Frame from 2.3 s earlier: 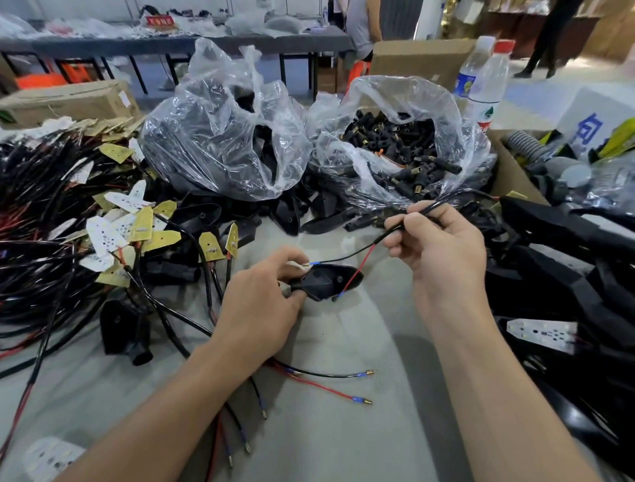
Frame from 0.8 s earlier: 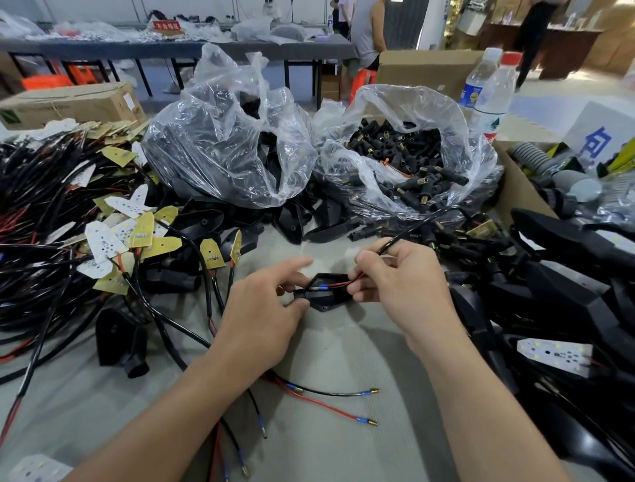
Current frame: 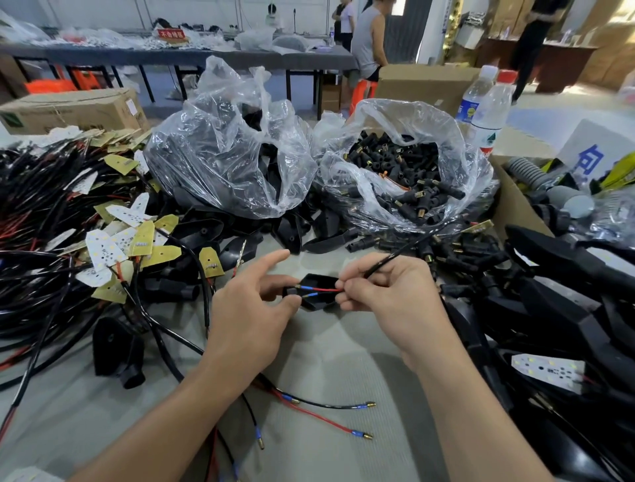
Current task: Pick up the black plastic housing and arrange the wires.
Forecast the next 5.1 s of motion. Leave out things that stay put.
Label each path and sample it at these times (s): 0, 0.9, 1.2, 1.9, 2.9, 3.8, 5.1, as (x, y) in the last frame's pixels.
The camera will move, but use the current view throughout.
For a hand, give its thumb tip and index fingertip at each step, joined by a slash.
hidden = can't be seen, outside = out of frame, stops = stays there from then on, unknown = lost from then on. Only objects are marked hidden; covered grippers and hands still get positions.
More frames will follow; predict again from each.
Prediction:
black plastic lamp housing: (317, 291) (322, 285) (322, 292) (332, 298) (337, 266) (341, 311) (274, 253)
black cable with LED board and red and black wires: (389, 259) (390, 259) (389, 259) (383, 261) (377, 249) (350, 371) (331, 291)
left hand: (297, 296)/(290, 250) (304, 295)/(300, 255) (306, 296)/(307, 259) (313, 294)/(312, 270) (269, 270)/(265, 252) (308, 284)/(325, 288) (279, 265)/(274, 250)
right hand: (348, 287)/(342, 282) (355, 284)/(349, 277) (354, 287)/(346, 281) (330, 286)/(327, 280) (362, 244)/(355, 259) (339, 267)/(331, 264) (335, 309)/(330, 293)

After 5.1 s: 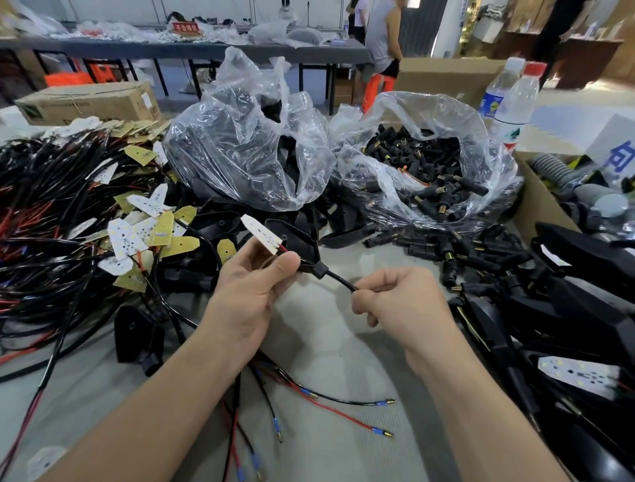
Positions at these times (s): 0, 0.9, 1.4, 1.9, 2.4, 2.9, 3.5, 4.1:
black plastic lamp housing: (293, 246) (284, 239) (287, 236) (265, 234) (256, 246) (376, 397) (367, 427) (340, 449)
black cable with LED board and red and black wires: (349, 286) (344, 288) (353, 290) (349, 280) (363, 262) (382, 298) (310, 320) (282, 360)
left hand: (297, 259)/(292, 244) (293, 251)/(280, 233) (281, 251)/(290, 237) (264, 240)/(265, 219) (259, 256)/(261, 243) (366, 362)/(348, 379) (281, 260)/(297, 262) (299, 285)/(319, 282)
right hand: (352, 305)/(348, 288) (330, 307)/(341, 288) (342, 300)/(356, 280) (345, 282)/(346, 289) (370, 260)/(365, 254) (364, 270)/(353, 253) (305, 334)/(291, 332) (384, 296)/(404, 246)

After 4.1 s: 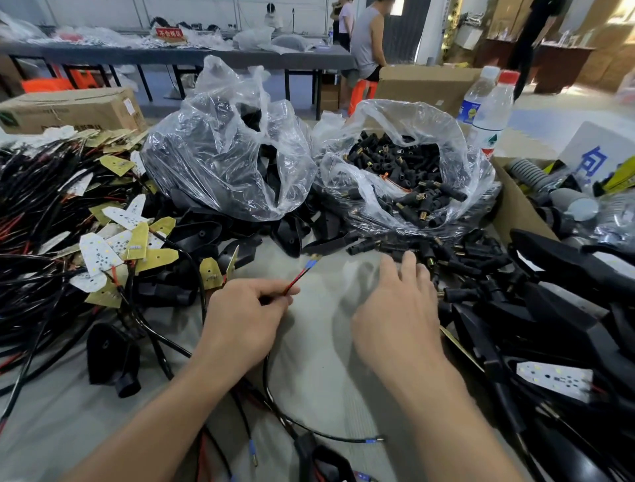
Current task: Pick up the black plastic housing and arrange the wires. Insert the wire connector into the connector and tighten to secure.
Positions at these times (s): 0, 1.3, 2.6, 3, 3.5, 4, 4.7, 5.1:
black plastic lamp housing: (325, 463) (283, 476) (273, 475) (272, 478) (280, 476) (279, 478) hidden hidden
black cable with LED board and red and black wires: (266, 373) (250, 417) (247, 412) (248, 411) (268, 382) (257, 401) (284, 395) (287, 389)
black stem connector with brass thread: hidden (347, 263) (358, 272) (336, 285) (335, 289) (325, 289) (335, 306) (305, 300)
left hand: (282, 296)/(301, 292) (286, 301)/(303, 296) (300, 292)/(313, 284) (316, 298)/(311, 256) (316, 301)/(314, 289) (318, 300)/(324, 281) (345, 319)/(355, 296) (307, 294)/(317, 270)
right hand: (368, 304)/(386, 253) (347, 273)/(342, 250) (355, 287)/(353, 262) (334, 300)/(330, 274) (330, 302)/(337, 283) (359, 259)/(342, 270) (342, 259)/(341, 285) (380, 261)/(364, 278)

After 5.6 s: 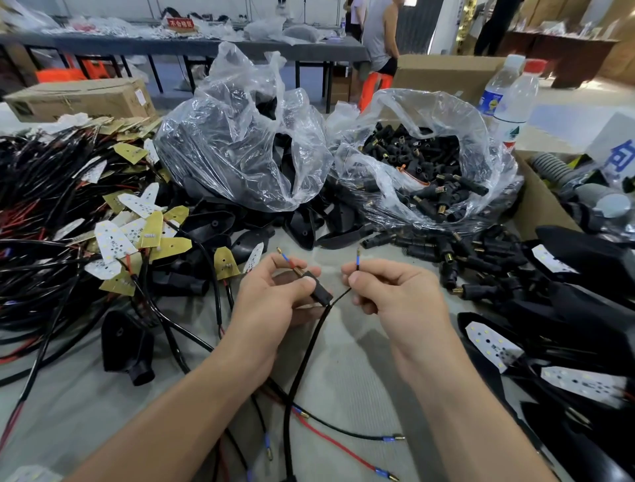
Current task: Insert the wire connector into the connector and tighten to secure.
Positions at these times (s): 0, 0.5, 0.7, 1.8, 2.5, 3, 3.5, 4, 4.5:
black cable with LED board and red and black wires: (300, 376) (277, 374) (277, 369) (289, 368) (293, 364) (292, 367) (286, 361) (289, 355) (276, 354)
black stem connector with brass thread: (316, 290) (299, 288) (296, 281) (304, 276) (295, 275) (303, 281) (295, 281) stops
left hand: (308, 279)/(305, 268) (283, 260)/(288, 266) (273, 258)/(281, 259) (282, 251)/(295, 257) (275, 252)/(287, 257) (281, 255)/(292, 261) (273, 258)/(285, 261) stops
right hand: (349, 281)/(342, 269) (334, 293)/(331, 311) (329, 303)/(333, 326) (348, 285)/(351, 317) (337, 278)/(329, 290) (324, 274)/(330, 282) (322, 290)/(323, 296) (323, 285)/(323, 297) (309, 290)/(316, 295)

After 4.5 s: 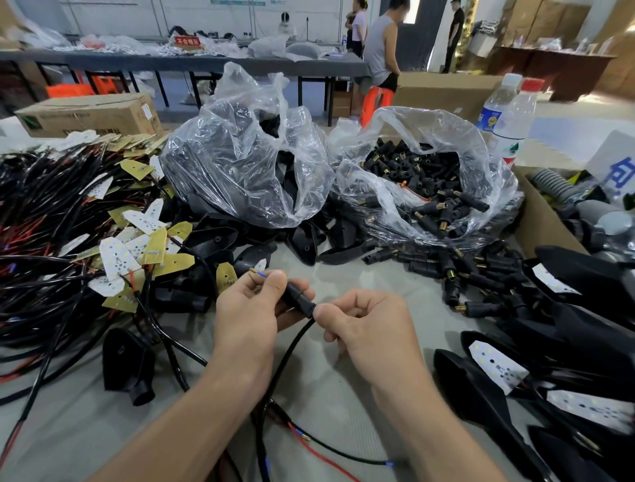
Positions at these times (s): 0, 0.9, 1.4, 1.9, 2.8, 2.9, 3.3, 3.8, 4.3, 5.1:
black plastic lamp housing: hidden hidden hidden hidden hidden hidden hidden hidden outside (351, 470)
black cable with LED board and red and black wires: (278, 373) (298, 380) (293, 381) (295, 385) (350, 399) (349, 398) (331, 411) (363, 401) (352, 341) (347, 346)
black stem connector with brass thread: (297, 299) (312, 303) (314, 302) (309, 296) (308, 301) (305, 305) (287, 325) (313, 302) (290, 281) (323, 304)
left hand: (276, 272)/(286, 280) (299, 283)/(303, 286) (302, 283)/(307, 285) (299, 278)/(301, 276) (285, 269)/(311, 267) (289, 272)/(313, 266) (278, 262)/(295, 260) (286, 271)/(301, 263) (272, 265)/(270, 260) (306, 282)/(316, 281)
right hand: (311, 307)/(318, 312) (339, 298)/(340, 315) (333, 302)/(340, 317) (324, 300)/(326, 315) (311, 317)/(309, 298) (308, 314)/(301, 314) (288, 347)/(290, 372) (314, 314)/(305, 341) (324, 313)/(325, 322) (308, 304)/(315, 334)

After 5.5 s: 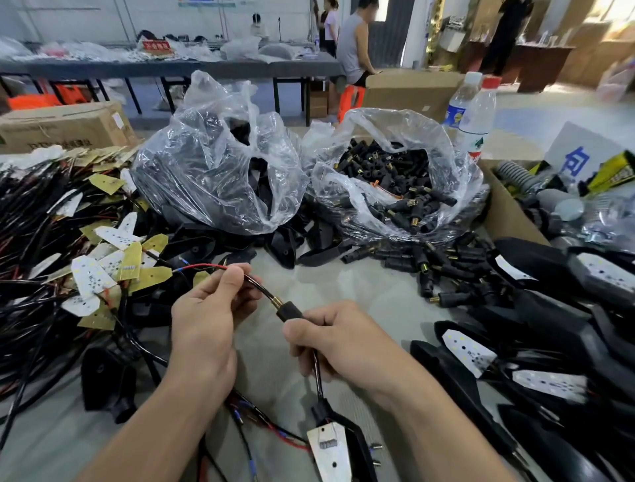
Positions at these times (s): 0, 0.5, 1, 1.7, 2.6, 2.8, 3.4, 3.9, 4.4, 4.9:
black plastic lamp housing: (342, 444) (293, 339) (282, 303) (278, 300) (283, 297) (281, 297) (285, 295) (275, 292) (271, 292) (279, 300)
black cable with LED board and red and black wires: (298, 323) (364, 276) (363, 272) (364, 281) (387, 280) (389, 281) (396, 280) (377, 273) (376, 271) (392, 277)
black stem connector with brass thread: (290, 314) (375, 258) (375, 264) (373, 280) (364, 281) (369, 280) (359, 278) (349, 271) (341, 272) (338, 287)
left hand: (238, 269)/(252, 268) (323, 327)/(322, 290) (289, 309)/(289, 290) (256, 270)/(280, 282) (274, 304)/(278, 281) (272, 303)/(275, 279) (276, 298)/(280, 278) (267, 296)/(270, 275) (264, 296)/(267, 275) (269, 301)/(276, 281)
right hand: (282, 325)/(293, 355) (355, 264)/(342, 266) (348, 276)/(347, 268) (350, 283)/(362, 273) (352, 291)/(352, 269) (376, 264)/(360, 271) (372, 265)/(359, 275) (373, 265)/(362, 271) (368, 266)/(354, 268) (352, 272)/(357, 281)

